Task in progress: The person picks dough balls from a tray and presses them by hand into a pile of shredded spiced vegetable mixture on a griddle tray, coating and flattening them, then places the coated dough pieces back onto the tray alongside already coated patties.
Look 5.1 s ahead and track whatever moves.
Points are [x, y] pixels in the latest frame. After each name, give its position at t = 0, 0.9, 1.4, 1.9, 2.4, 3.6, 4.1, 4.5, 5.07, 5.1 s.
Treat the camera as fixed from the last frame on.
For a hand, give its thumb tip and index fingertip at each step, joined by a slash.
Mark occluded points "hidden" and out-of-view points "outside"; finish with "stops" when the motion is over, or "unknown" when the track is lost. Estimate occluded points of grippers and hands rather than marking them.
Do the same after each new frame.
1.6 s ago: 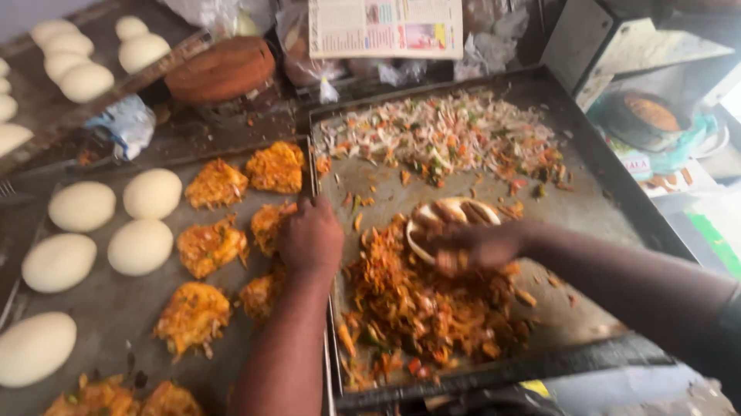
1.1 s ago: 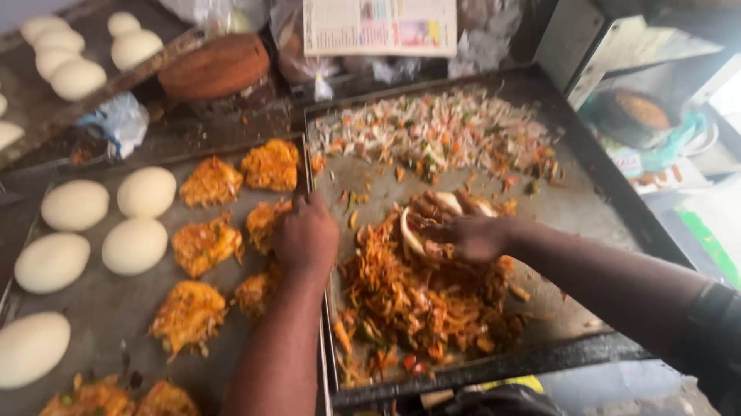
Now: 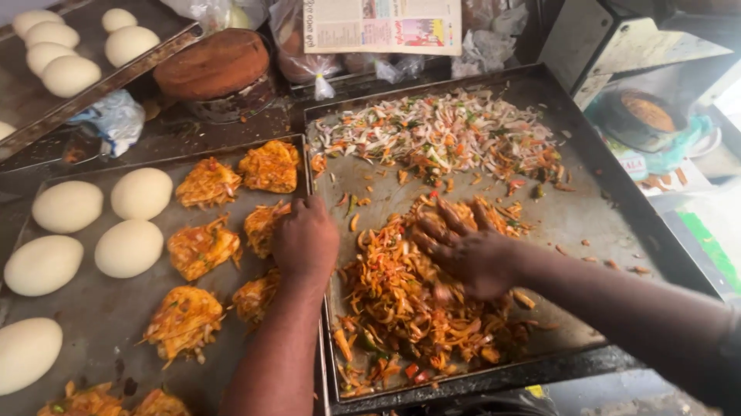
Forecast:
dough piece coated in orange spiced vegetables: [457, 235] [459, 230] [444, 239] [448, 219] [447, 238] [440, 252] [445, 251] [438, 253] [458, 259] [462, 258]
pile of orange spiced shredded vegetables: [423, 298] [420, 290] [421, 297] [414, 285] [420, 307] stops
right hand: [438, 288]/[412, 227] [458, 300]/[439, 264] [458, 252]/[448, 219] [480, 328]/[447, 265] [485, 252]/[458, 235] [449, 303]/[446, 277] [412, 222]/[404, 186] [401, 207]/[395, 177] [442, 243]/[426, 229] [449, 241]/[436, 228]

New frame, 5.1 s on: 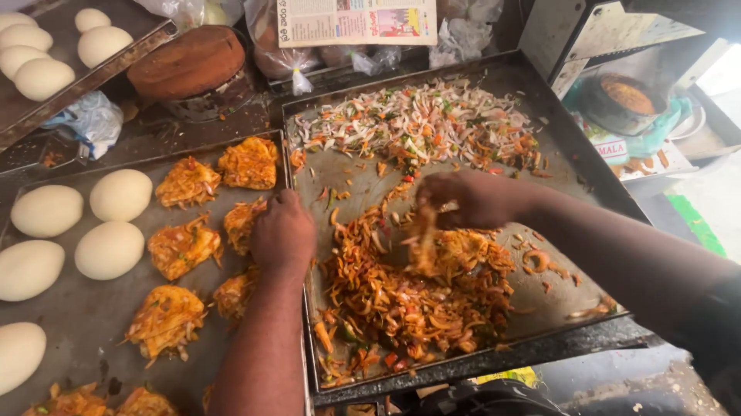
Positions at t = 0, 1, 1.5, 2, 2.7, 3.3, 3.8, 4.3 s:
dough piece coated in orange spiced vegetables: [446, 245] [441, 243] [448, 242] [448, 244] [451, 203] [464, 221] [441, 207] [443, 222]
left hand: [298, 204]/[288, 203] [304, 203]/[295, 202] [302, 196]/[293, 198] [300, 199]/[291, 199] [303, 198]/[292, 197] [324, 260]/[311, 253] unknown
right hand: [434, 228]/[421, 215] [430, 253]/[399, 197] [435, 238]/[412, 188] [447, 246]/[454, 224] [457, 204]/[440, 169] [453, 219]/[438, 193] [444, 212]/[441, 177] [428, 245]/[414, 189]

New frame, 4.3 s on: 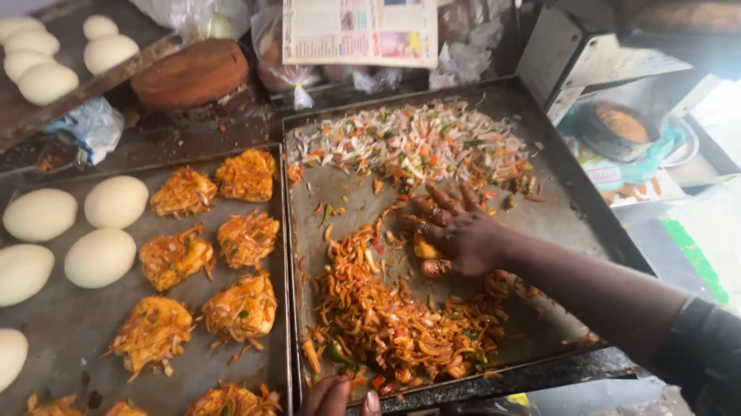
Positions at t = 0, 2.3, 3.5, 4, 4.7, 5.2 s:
dough piece coated in orange spiced vegetables: [438, 240] [59, 346] stops
round dough piece: [100, 258] hidden [511, 218] [533, 225] stops
pile of orange spiced shredded vegetables: [394, 318] [394, 318] [394, 318] [369, 321] [411, 331] [435, 321]
right hand: [421, 264]/[410, 207] [39, 307]/[36, 292] [502, 207]/[504, 185] [433, 270]/[450, 212] [352, 274]/[345, 253] [424, 327]/[401, 300]

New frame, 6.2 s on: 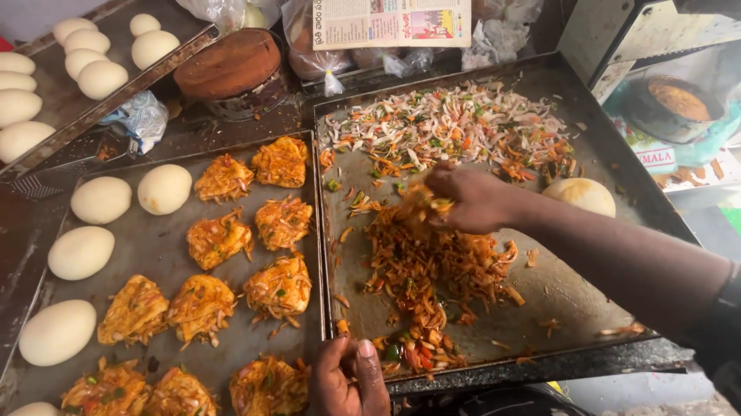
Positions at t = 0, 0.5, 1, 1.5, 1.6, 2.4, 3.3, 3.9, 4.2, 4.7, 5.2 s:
pile of orange spiced shredded vegetables: [434, 263] [423, 268] [420, 266] [447, 252] [446, 249] [450, 243] [456, 254] [455, 249] [450, 253] [441, 255] [452, 253]
left hand: [362, 350]/[342, 340] [363, 350]/[339, 337] [365, 346]/[347, 340] [365, 349]/[348, 343] [364, 350]/[347, 344] [372, 346]/[361, 348] [382, 347]/[369, 346] [379, 345]/[367, 343] [378, 343]/[370, 343] [378, 342]/[366, 338] [379, 337]/[362, 333]
right hand: [421, 224]/[424, 196] [410, 241]/[396, 216] [374, 320]/[336, 283] [430, 230]/[423, 220] [444, 208]/[440, 202] [480, 227]/[454, 186] [662, 347]/[646, 317] [515, 325]/[495, 291] [510, 363]/[505, 347] [453, 247]/[428, 211] [413, 202]/[398, 191]

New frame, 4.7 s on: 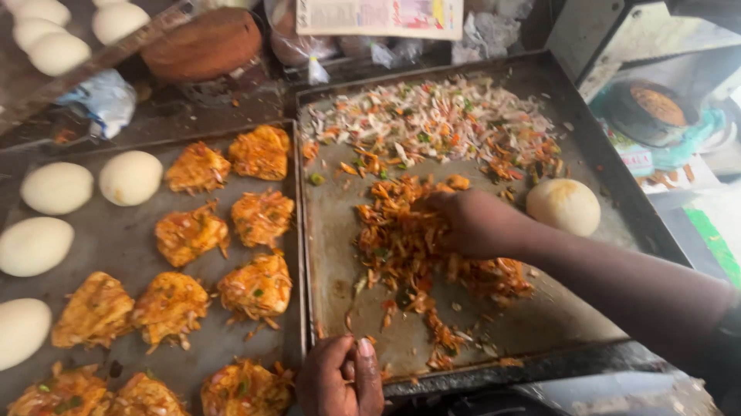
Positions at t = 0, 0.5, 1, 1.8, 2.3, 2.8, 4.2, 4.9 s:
round dough piece: [563, 208] [563, 208] [563, 208] [563, 208] [569, 208] [523, 204] [412, 228] [410, 249]
right hand: [443, 245]/[418, 207] [402, 198]/[387, 186] [329, 203]/[321, 187] [436, 251]/[423, 206] [580, 188]/[586, 170] [529, 202]/[528, 169] [407, 296]/[377, 228] [408, 292]/[397, 243]

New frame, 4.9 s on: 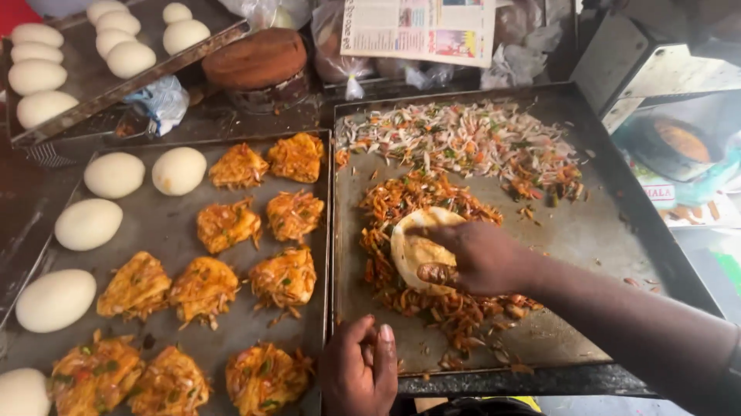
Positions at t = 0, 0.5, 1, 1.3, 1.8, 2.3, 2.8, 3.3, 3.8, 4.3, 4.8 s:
round dough piece: [430, 248] [428, 235] [432, 238] [427, 258] [430, 249] [474, 254] [465, 247] [460, 240] [465, 255] [465, 255] [453, 257]
pile of orange spiced shredded vegetables: [434, 260] [434, 260] [435, 251] [445, 266] [445, 266] [425, 246] [430, 248] [430, 248] [437, 255] [430, 254] [435, 261]
left hand: [387, 332]/[369, 322] [382, 331]/[367, 318] [384, 328]/[368, 319] [383, 332]/[368, 321] [395, 333]/[377, 320] [388, 329]/[367, 315] [391, 335]/[369, 319] [402, 337]/[379, 320] [397, 335]/[379, 324] [389, 339]/[370, 329] [389, 338]/[375, 326]
right hand: [425, 288]/[417, 245] [411, 260]/[399, 206] [436, 330]/[388, 259] [423, 297]/[401, 227] [412, 236]/[410, 200] [497, 288]/[469, 269] [434, 295]/[411, 240] [485, 270]/[472, 223] [450, 334]/[436, 299] [452, 372]/[421, 306] [491, 267]/[487, 244]

